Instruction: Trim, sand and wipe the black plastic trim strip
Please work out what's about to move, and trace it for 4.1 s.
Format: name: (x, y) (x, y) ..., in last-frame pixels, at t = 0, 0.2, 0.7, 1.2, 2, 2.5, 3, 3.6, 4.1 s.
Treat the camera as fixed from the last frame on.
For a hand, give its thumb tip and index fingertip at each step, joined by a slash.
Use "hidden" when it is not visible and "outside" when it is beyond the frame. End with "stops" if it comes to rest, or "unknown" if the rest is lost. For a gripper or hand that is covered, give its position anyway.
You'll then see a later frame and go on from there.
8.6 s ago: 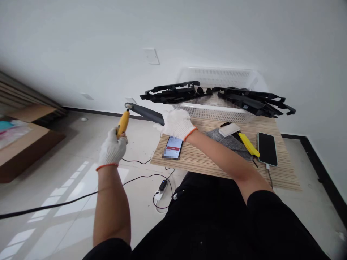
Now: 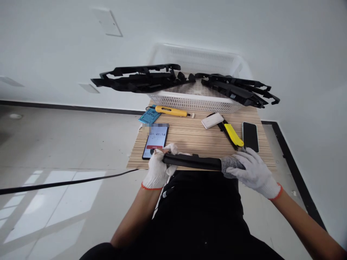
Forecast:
black plastic trim strip: (206, 163) (211, 163) (204, 164) (216, 166) (208, 158) (187, 164) (172, 174) (195, 160) (198, 158)
gray wiping cloth: (232, 165) (220, 163) (223, 164) (210, 163) (219, 150) (219, 156) (210, 168) (226, 158) (218, 154)
left hand: (166, 147)/(173, 156) (177, 148)/(183, 157) (161, 152)/(175, 160) (174, 155)/(185, 162) (155, 160)/(168, 161) (132, 167)/(151, 169) (103, 175)/(129, 173) (152, 147)/(163, 157) (161, 149)/(167, 155)
right hand: (235, 166)/(226, 167) (222, 166)/(212, 166) (221, 166)/(217, 163) (208, 168)/(204, 161) (204, 161)/(205, 157) (208, 163)/(212, 156) (202, 175)/(207, 164) (220, 162)/(220, 155) (214, 159)/(210, 155)

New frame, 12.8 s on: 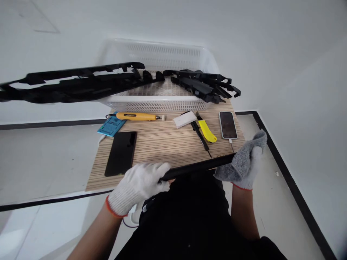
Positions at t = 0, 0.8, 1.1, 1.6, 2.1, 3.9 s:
black plastic trim strip: (198, 167) (194, 168) (190, 171) (184, 175) (186, 168) (182, 163)
gray wiping cloth: (240, 162) (241, 166) (241, 171) (225, 170) (209, 170) (202, 166)
left hand: (165, 178)/(162, 176) (157, 179)/(150, 180) (155, 181)/(143, 183) (157, 182)/(140, 185) (176, 168)/(167, 167) (204, 144)/(202, 136)
right hand: (255, 150)/(261, 135) (246, 154)/(244, 146) (244, 157)/(240, 149) (221, 159)/(221, 158) (198, 163)/(207, 164) (190, 154)/(199, 156)

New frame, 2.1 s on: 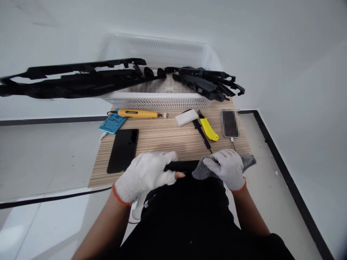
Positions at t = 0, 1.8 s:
black plastic trim strip: (189, 166) (184, 161)
gray wiping cloth: (211, 168) (204, 164)
left hand: (178, 166)/(170, 165) (207, 142)/(205, 134)
right hand: (200, 160)/(209, 162) (192, 152)/(201, 154)

